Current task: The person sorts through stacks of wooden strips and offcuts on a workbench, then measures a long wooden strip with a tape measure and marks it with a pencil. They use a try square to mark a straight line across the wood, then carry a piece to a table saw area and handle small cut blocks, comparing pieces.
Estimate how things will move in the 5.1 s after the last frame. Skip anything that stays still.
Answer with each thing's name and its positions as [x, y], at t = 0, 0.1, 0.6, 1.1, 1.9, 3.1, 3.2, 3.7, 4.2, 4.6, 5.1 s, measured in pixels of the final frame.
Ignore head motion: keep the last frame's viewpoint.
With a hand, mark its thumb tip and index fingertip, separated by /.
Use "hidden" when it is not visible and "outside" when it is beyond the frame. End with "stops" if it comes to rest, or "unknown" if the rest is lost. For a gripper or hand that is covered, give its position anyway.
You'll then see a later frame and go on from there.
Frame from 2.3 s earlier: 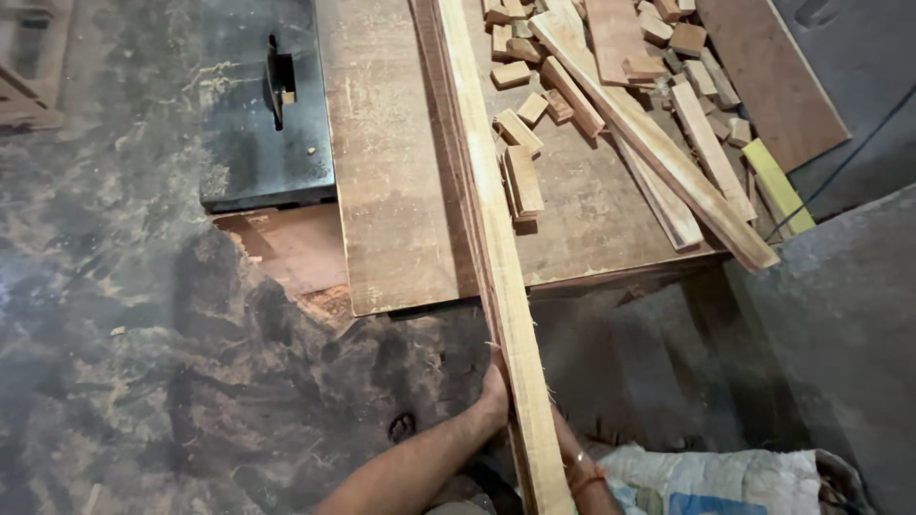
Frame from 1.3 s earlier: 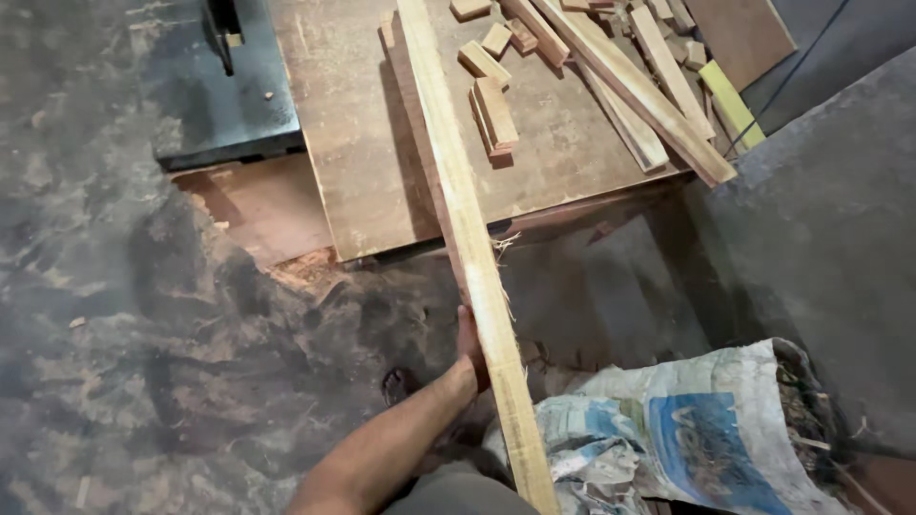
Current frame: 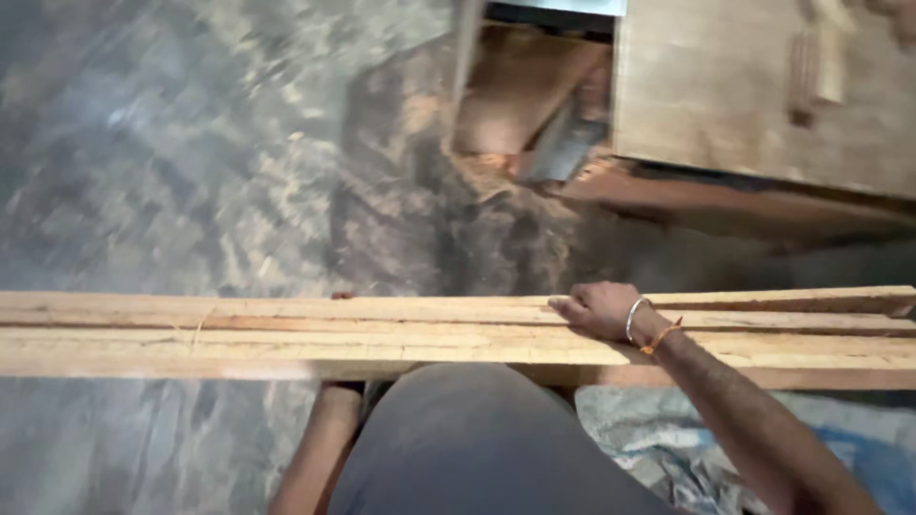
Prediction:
bundle of long wooden strips: [386, 338] [342, 335] [162, 261] outside outside outside outside outside outside outside outside
left hand: [311, 303]/[340, 278] [273, 305]/[302, 276] [119, 243]/[144, 210] [6, 159]/[41, 133] outside outside outside outside outside outside outside
right hand: [554, 304]/[576, 312] [519, 285]/[538, 287] [338, 199]/[374, 205] [152, 159]/[200, 153] outside outside outside outside outside outside outside

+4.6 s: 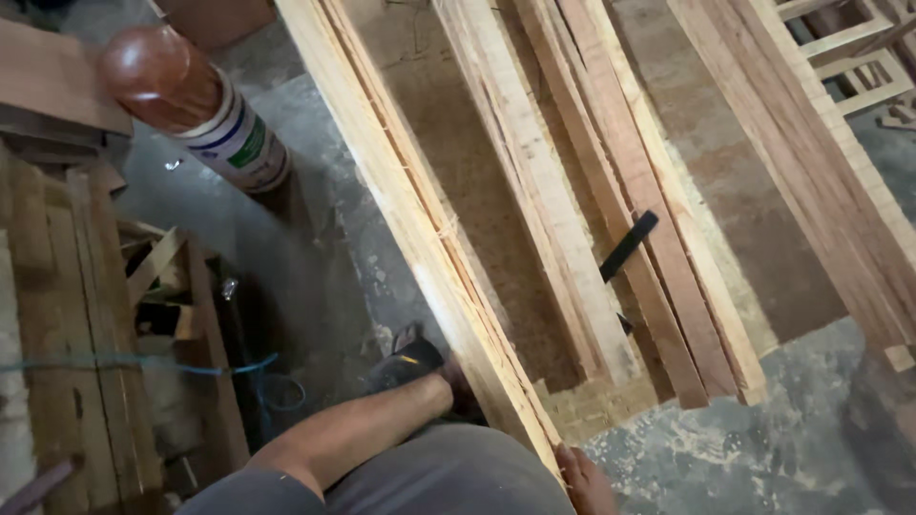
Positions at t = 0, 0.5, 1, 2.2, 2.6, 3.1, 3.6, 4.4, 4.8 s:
bundle of long wooden strips: [437, 257] [435, 223] [412, 84] [408, 52] [402, 56] [399, 55] [403, 86] [408, 79] [402, 27]
left hand: [485, 322]/[512, 333] [436, 238]/[459, 252] [437, 108]/[418, 124] [412, 135]/[438, 109] [415, 134]/[429, 115] [412, 132]/[435, 120] [456, 265]/[497, 256] [457, 279]/[483, 258] [434, 211]/[465, 193]
right hand: [561, 441]/[552, 447] [499, 377]/[497, 374] [487, 208]/[474, 228] [453, 242]/[481, 217] [453, 250]/[475, 225] [469, 300]/[500, 289] outside outside [608, 493]/[579, 459]

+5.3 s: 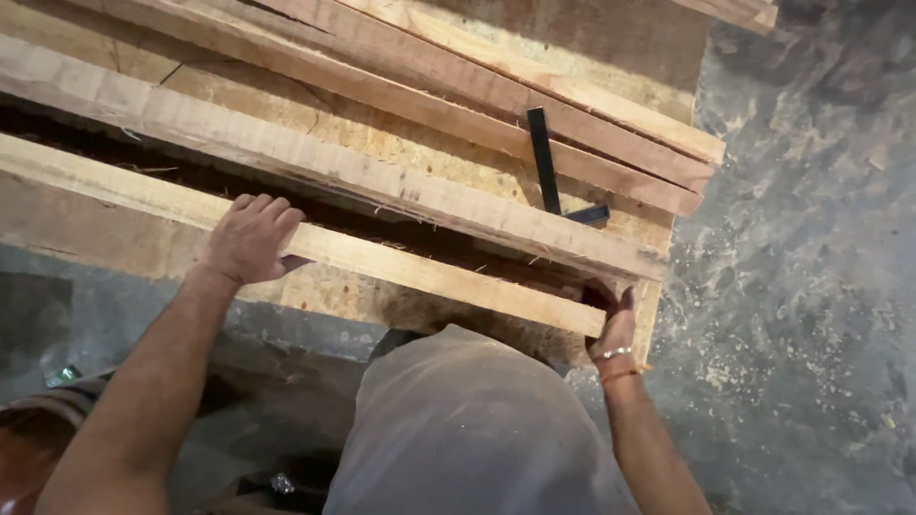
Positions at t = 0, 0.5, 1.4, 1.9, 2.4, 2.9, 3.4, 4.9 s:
bundle of long wooden strips: [79, 177] [73, 173] [161, 204] [152, 198] [146, 191] [191, 198] [181, 195] outside
left hand: [307, 261]/[299, 220] [457, 299]/[469, 258] [517, 295]/[520, 289] [513, 298]/[515, 295] [516, 296]/[517, 289] [517, 283]/[521, 279] [524, 282]/[521, 281] [115, 183]/[64, 210]
right hand: [627, 284]/[588, 273] [602, 306]/[592, 274] [537, 303]/[545, 262] [534, 310]/[530, 279] [569, 262]/[542, 261] [603, 298]/[589, 279] [535, 300]/[538, 265] [396, 270]/[407, 250]

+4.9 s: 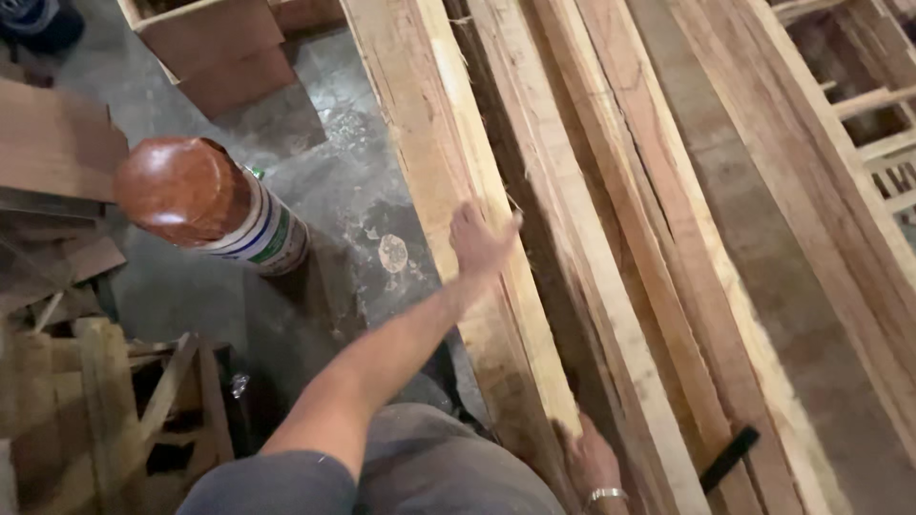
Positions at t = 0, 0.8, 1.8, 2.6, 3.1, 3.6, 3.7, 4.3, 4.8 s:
bundle of long wooden strips: [465, 129] [441, 43] [451, 63] [448, 65] [453, 67] [444, 39] [447, 40] [505, 231] [505, 224]
left hand: [523, 213]/[479, 192] [485, 115]/[466, 110] [432, 61]/[425, 77] [425, 56]/[429, 76] [449, 62]/[438, 79] [473, 97]/[457, 66] [497, 144]/[498, 117] [505, 353]/[542, 334] [508, 334]/[518, 309]
right hand: [557, 420]/[571, 412] [482, 75]/[469, 97] [483, 81]/[457, 104] [483, 84]/[471, 118] [479, 86]/[458, 107] [476, 211]/[507, 202] [477, 239]/[514, 225] [547, 500]/[600, 493] [552, 505]/[587, 510]

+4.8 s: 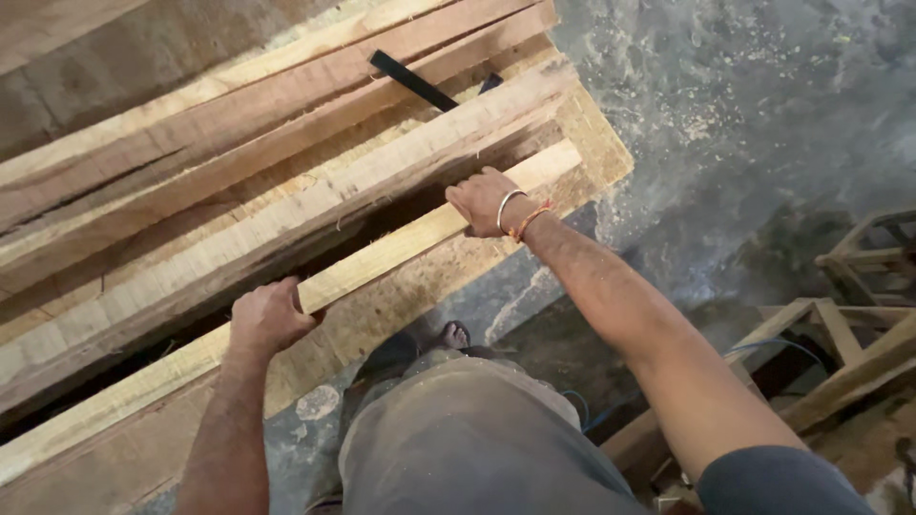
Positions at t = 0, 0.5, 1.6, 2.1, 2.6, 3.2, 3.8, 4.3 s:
bundle of long wooden strips: [165, 379] [141, 390] [443, 256] stops
left hand: [323, 311]/[294, 307] [330, 318]/[301, 291] [626, 394]/[638, 385] [677, 451]/[687, 451] [726, 416]/[735, 422] [782, 436]/[786, 438] [820, 439]/[821, 431] [810, 428]/[809, 419]
right hand: [468, 236]/[464, 205] [473, 260]/[470, 223] [581, 432]/[579, 416] outside/[572, 514] [650, 471]/[665, 458] outside [732, 482]/[724, 482] [750, 504]/[734, 493]

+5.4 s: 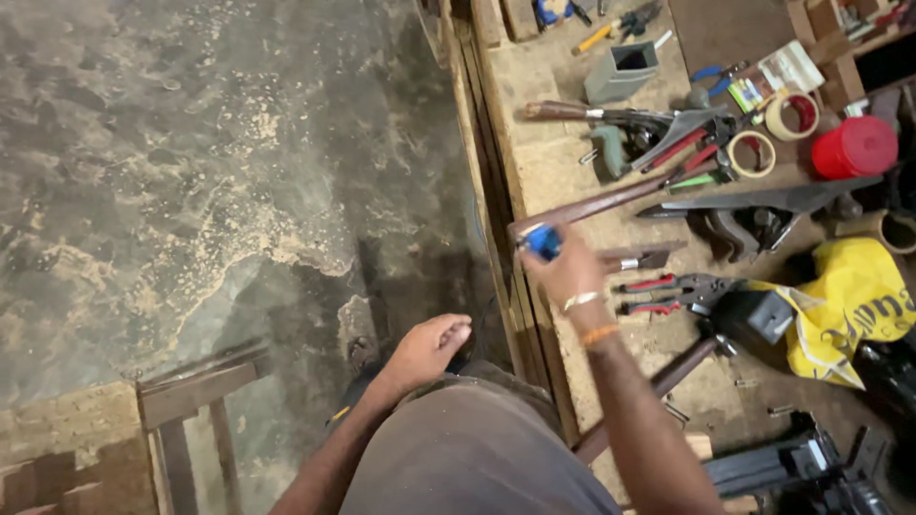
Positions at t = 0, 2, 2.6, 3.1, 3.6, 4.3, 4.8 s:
blue tape measure: [541, 242] hidden outside [17, 503] outside outside outside
thin dark pencil: [521, 246] hidden hidden outside outside outside outside
left hand: [466, 332]/[467, 321] [120, 468]/[128, 476] outside outside outside outside outside
right hand: [522, 259]/[548, 237] [142, 446]/[146, 439] outside [27, 513]/[44, 514] outside/[71, 510] [60, 511]/[64, 508] [71, 501]/[75, 498]

